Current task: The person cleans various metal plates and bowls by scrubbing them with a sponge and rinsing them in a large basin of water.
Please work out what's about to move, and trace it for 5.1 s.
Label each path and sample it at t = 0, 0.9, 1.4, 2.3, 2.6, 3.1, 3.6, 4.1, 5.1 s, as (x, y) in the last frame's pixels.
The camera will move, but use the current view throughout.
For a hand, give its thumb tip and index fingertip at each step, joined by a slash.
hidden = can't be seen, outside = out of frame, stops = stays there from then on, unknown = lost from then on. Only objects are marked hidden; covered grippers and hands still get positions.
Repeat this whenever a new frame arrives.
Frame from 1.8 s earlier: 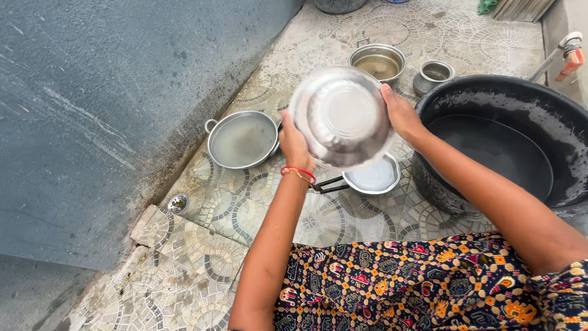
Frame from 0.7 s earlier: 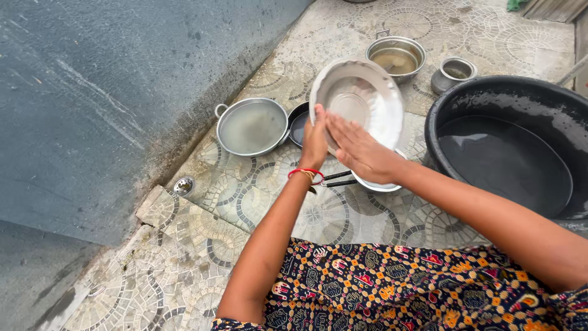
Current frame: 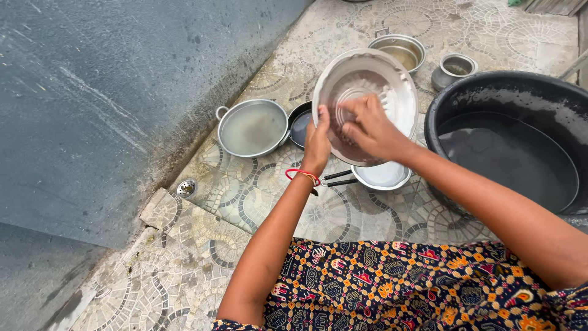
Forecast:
ribbed steel bowl: (365, 107) (370, 104) (374, 109) (346, 97) (387, 107) (456, 143) (453, 160) (459, 175) (468, 141)
left hand: (319, 107)/(329, 104) (329, 106)/(339, 103) (333, 107)/(344, 104) (328, 113)/(342, 111) (349, 109)/(376, 123) (457, 155)/(449, 143) (436, 164)/(426, 142) (433, 165)/(419, 154) (421, 129)/(434, 143)
right hand: (347, 127)/(341, 102) (348, 112)/(353, 82) (349, 115)/(363, 80) (367, 136)/(350, 128) (427, 134)/(419, 125) (471, 163)/(468, 157) (489, 161)/(495, 162) (483, 184)/(494, 179) (504, 147)/(506, 143)

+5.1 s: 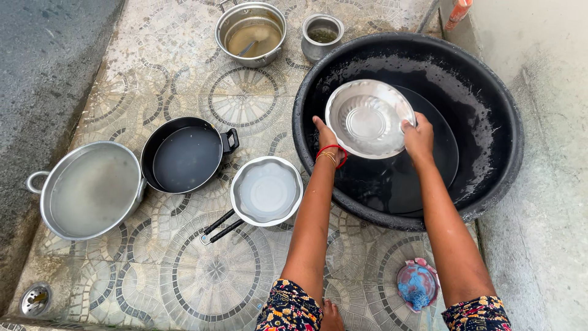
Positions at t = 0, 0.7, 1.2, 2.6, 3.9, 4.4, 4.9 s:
ribbed steel bowl: (369, 119) (368, 134) (373, 144) (371, 134) hidden outside outside
left hand: (318, 118)/(338, 126) (341, 125)/(331, 125) (344, 152)/(342, 154) (343, 127)/(334, 123) (83, 243)/(88, 232) outside outside
right hand: (405, 119)/(405, 112) (387, 137)/(414, 126) (405, 135)/(414, 135) (383, 131)/(398, 110) unknown

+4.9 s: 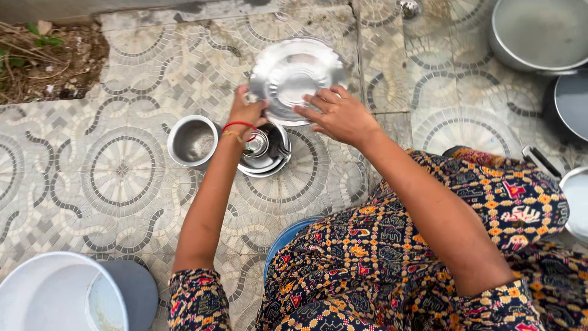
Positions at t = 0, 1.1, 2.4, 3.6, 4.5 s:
ribbed steel bowl: (297, 81) (265, 137) (325, 149) stops
scalloped steel bowl: (577, 204) (577, 204) (577, 204) outside outside
left hand: (267, 103)/(253, 88) (242, 153)/(229, 155) outside outside outside
right hand: (313, 128)/(298, 108) (329, 120)/(331, 115) outside outside/(584, 227) outside

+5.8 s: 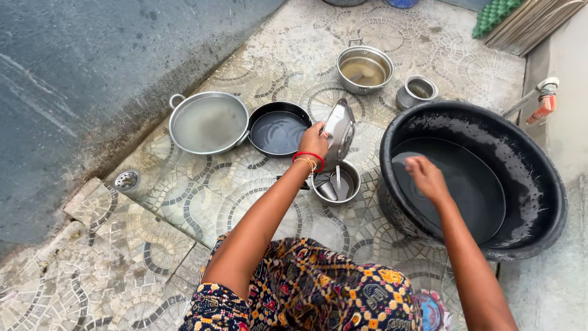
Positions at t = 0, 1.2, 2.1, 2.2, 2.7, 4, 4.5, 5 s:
scalloped steel bowl: (337, 134) (351, 164) (344, 158) (344, 156) (329, 146) (322, 131) (329, 139) (311, 143)
left hand: (326, 132)/(328, 126) (342, 152)/(344, 149) (327, 143)/(331, 141) (331, 142)/(333, 141) (314, 140)/(315, 145) (289, 116)/(286, 105) (297, 112)/(295, 104) (277, 122)/(272, 117)
right hand: (411, 161)/(407, 161) (357, 137)/(346, 138) (376, 140)/(364, 147) (356, 139)/(349, 140) (433, 206)/(435, 213) (348, 179)/(340, 158) (337, 185)/(322, 166) (310, 199)/(303, 168)

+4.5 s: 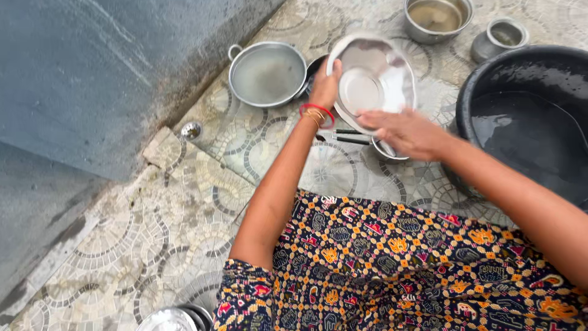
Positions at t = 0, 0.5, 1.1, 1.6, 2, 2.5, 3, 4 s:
scalloped steel bowl: (371, 85) (350, 91) (370, 85) (375, 64) (405, 92) (397, 86) (369, 52) (402, 71)
left hand: (339, 62)/(337, 54) (318, 75)/(313, 70) (356, 72)/(339, 68) (340, 57)/(328, 40) (370, 68)/(371, 56) (362, 65)/(362, 48) (362, 53)/(315, 45) (384, 45)/(387, 36)
right hand: (378, 134)/(363, 117) (349, 149)/(343, 119) (368, 129)/(364, 114) (362, 122)/(351, 93) (367, 93)/(376, 58) (364, 100)/(366, 64) (378, 92)/(372, 83) (401, 75)/(400, 55)

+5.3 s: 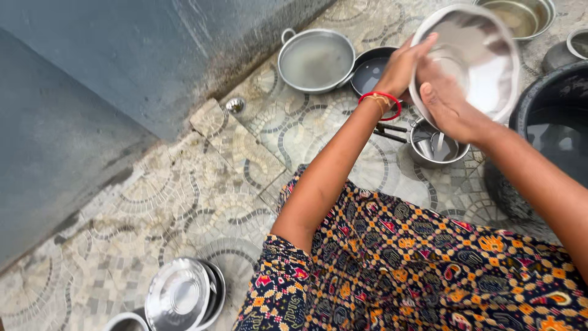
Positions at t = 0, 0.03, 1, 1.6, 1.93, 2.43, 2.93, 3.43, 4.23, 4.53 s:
scalloped steel bowl: (464, 69) (457, 70) (470, 124) (459, 122) (423, 101) (423, 106) (412, 90) (422, 90) (417, 91) (415, 91)
left hand: (429, 38)/(431, 35) (422, 36)/(423, 33) (478, 136)/(474, 129) (468, 81)/(458, 95) (411, 55)/(400, 85) (413, 33)/(419, 62) (392, 33)/(401, 71) (405, 38)/(405, 81) (410, 43)/(408, 80) (409, 42)/(408, 80)
right hand: (422, 91)/(422, 62) (420, 102)/(418, 73) (529, 51)/(503, 78) (525, 40)/(501, 70) (456, 85)/(467, 65) unknown

